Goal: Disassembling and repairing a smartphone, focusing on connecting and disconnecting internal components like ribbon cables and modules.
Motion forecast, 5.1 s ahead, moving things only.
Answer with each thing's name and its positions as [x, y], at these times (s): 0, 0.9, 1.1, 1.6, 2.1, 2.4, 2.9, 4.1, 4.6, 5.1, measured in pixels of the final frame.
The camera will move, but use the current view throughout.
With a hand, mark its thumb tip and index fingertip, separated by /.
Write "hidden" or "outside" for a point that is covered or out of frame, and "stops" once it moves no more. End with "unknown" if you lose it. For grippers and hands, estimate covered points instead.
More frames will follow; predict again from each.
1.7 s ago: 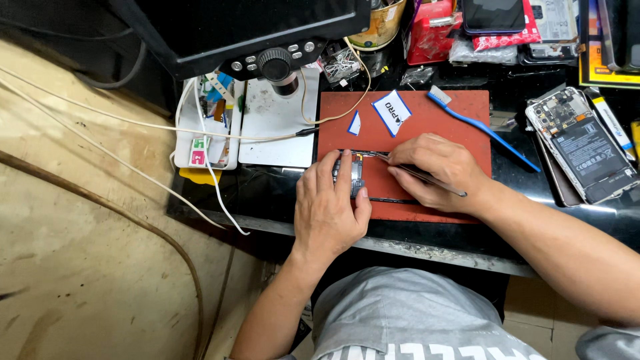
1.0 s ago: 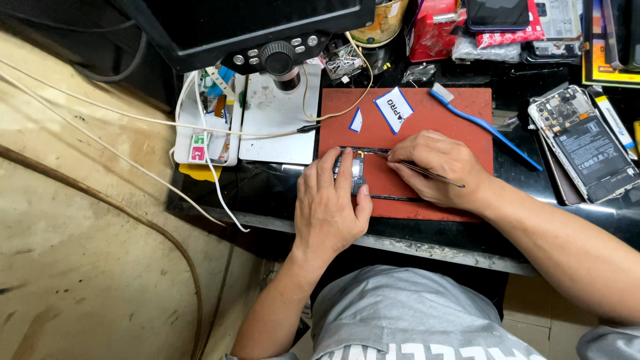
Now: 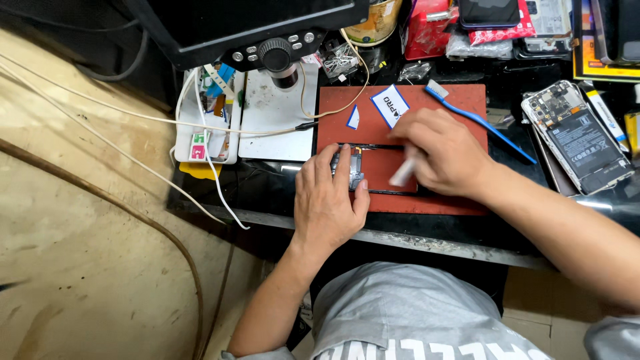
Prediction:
black phone midframe: [388, 170] [444, 145] [457, 124] [466, 120] [452, 127] [448, 128] [448, 130] [443, 127] [443, 130] [444, 132]
metal tweezers: [409, 163] [486, 153] [499, 138] [499, 131] [482, 139] [477, 141] [477, 144] [462, 133] [460, 127] [456, 130]
left hand: [363, 184]/[348, 149] [404, 116]/[401, 89] [424, 87]/[427, 76] [435, 87]/[435, 80] [413, 95]/[421, 90] [410, 96]/[419, 91] [411, 98]/[417, 95] [408, 96]/[411, 94] [406, 100]/[408, 101] [410, 102]/[410, 104]
right hand: [405, 141]/[391, 136] [464, 112]/[463, 109] [479, 93]/[484, 94] [467, 100]/[477, 83] [452, 102]/[459, 93] [447, 105]/[454, 96] [450, 106]/[454, 99] [441, 97]/[448, 96] [442, 98]/[446, 100] [435, 101]/[449, 104]

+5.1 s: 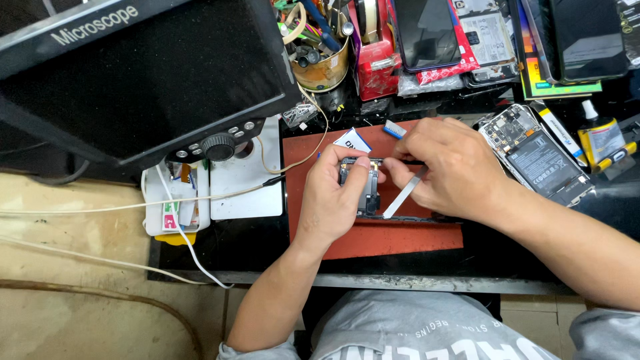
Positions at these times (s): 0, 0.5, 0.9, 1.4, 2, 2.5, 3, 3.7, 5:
black phone midframe: [400, 190] [402, 192] [405, 196] [408, 199] [408, 200] [419, 200] [420, 197] [410, 192] [399, 181]
metal tweezers: [412, 185] [409, 185] [408, 190] [442, 169] [429, 168] [435, 135] [423, 170] [425, 190] [430, 205]
left hand: [365, 160]/[366, 159] [371, 162]/[370, 163] [376, 170]/[372, 168] [372, 165]/[372, 163] [374, 166]/[373, 165] [363, 170]/[383, 150] [367, 168]/[384, 152] [365, 162]/[380, 157] [357, 164]/[371, 158]
right hand: [388, 158]/[401, 159] [387, 159]/[406, 157] [396, 163]/[401, 161] [404, 166]/[401, 172] [404, 172]/[413, 177] [408, 163]/[407, 169] [409, 165]/[406, 171] [414, 163]/[403, 162] [407, 168]/[403, 161]

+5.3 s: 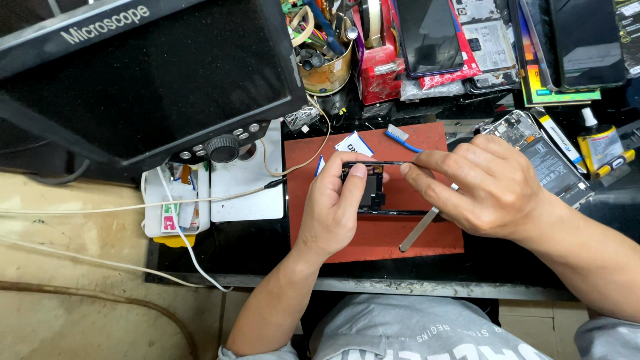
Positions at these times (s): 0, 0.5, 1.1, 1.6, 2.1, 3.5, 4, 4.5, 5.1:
metal tweezers: [434, 212] [469, 222] [518, 188] [466, 202] [468, 176] [449, 202] [452, 203] [450, 204] [466, 200]
left hand: [362, 166]/[374, 166] [359, 171]/[369, 168] [365, 184]/[370, 176] [364, 176]/[375, 173] [365, 175]/[374, 174] [363, 169]/[370, 172] [368, 175]/[371, 172] [365, 172]/[370, 174] [358, 167]/[362, 171]
right hand: [410, 175]/[408, 169] [435, 174]/[420, 164] [455, 175]/[455, 170] [404, 191]/[410, 185] [407, 176]/[411, 167] [399, 183]/[398, 180] [401, 184]/[400, 179] [397, 186]/[398, 181] [406, 187]/[414, 183]

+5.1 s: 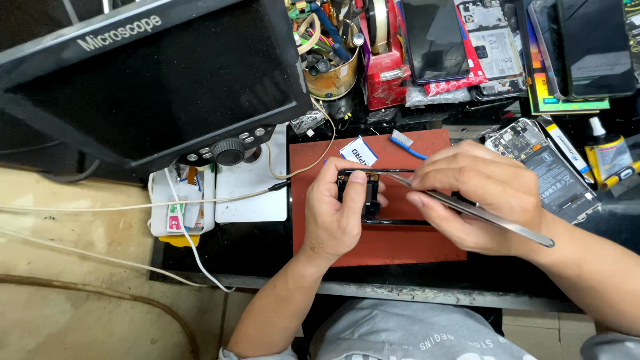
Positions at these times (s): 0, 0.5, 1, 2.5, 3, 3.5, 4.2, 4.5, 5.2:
metal tweezers: [470, 209] [453, 217] [465, 203] [450, 209] [444, 218] [446, 213] [489, 200] [426, 203] [435, 204]
left hand: [362, 172]/[366, 177] [359, 170]/[363, 176] [360, 171]/[364, 177] [368, 179]/[373, 178] [371, 178]/[371, 182] [370, 177]/[371, 181] [357, 168]/[359, 176] [364, 171]/[364, 176] [376, 176]/[371, 180]
right hand: [409, 195]/[418, 191] [401, 194]/[407, 190] [411, 191]/[416, 188] [396, 197]/[398, 188] [394, 202]/[396, 192] [395, 199]/[396, 190] [430, 171]/[427, 172] [411, 179]/[400, 173] [402, 171]/[404, 173]

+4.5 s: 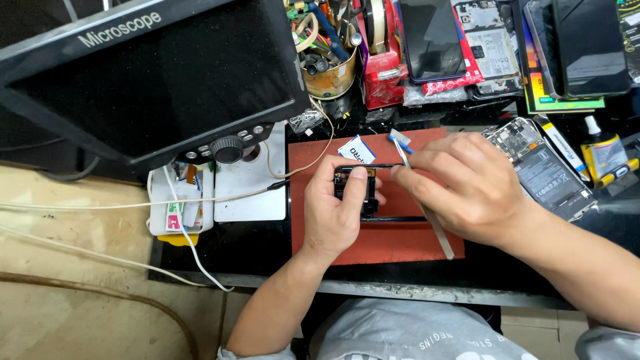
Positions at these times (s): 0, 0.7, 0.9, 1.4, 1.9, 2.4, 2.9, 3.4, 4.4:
black phone midframe: [396, 192] [400, 197] [400, 197] [403, 203] [405, 203] [408, 198] [407, 196] [410, 202] [401, 198]
metal tweezers: [423, 199] [431, 201] [434, 200] [437, 206] [432, 204] [431, 186] [430, 186] [440, 181] [432, 194]
left hand: [361, 168]/[362, 174] [374, 174]/[368, 178] [375, 176]/[371, 171] [376, 180]/[368, 176] [377, 182]/[379, 176] [367, 176]/[381, 161] [371, 172]/[377, 170] [371, 172]/[380, 171] [372, 175]/[374, 170]
right hand: [407, 176]/[397, 170] [399, 168]/[401, 170] [403, 171]/[400, 172] [408, 179]/[401, 177] [401, 178]/[402, 175] [397, 165]/[396, 169] [398, 163]/[397, 166] [399, 172]/[397, 173] [398, 169]/[399, 170]

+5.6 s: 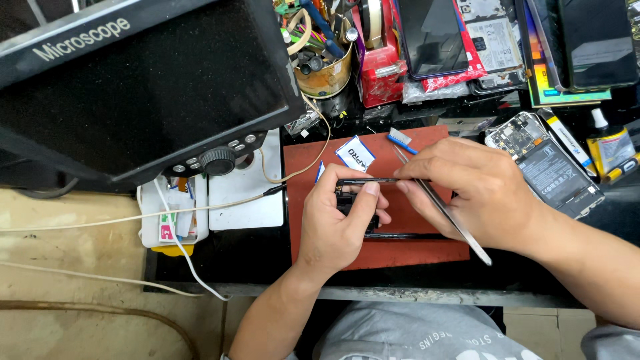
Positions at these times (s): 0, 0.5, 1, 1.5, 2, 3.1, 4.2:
black phone midframe: [402, 209] [401, 203] [466, 140] [475, 135] [473, 133] [489, 122] [398, 136]
metal tweezers: [442, 205] [495, 144] [554, 77] [575, 56] [570, 62] [591, 110] [520, 119]
left hand: [375, 185]/[367, 188] [372, 174]/[366, 179] [435, 91]/[439, 81] [447, 67]/[450, 65] [447, 64]/[452, 64] [482, 77]/[472, 67] [373, 126]/[365, 119]
right hand: [403, 181]/[399, 178] [396, 175]/[393, 182] [465, 96]/[455, 100] [479, 86]/[466, 97] [470, 84]/[465, 97] [509, 83]/[501, 86] [440, 121]/[438, 107]

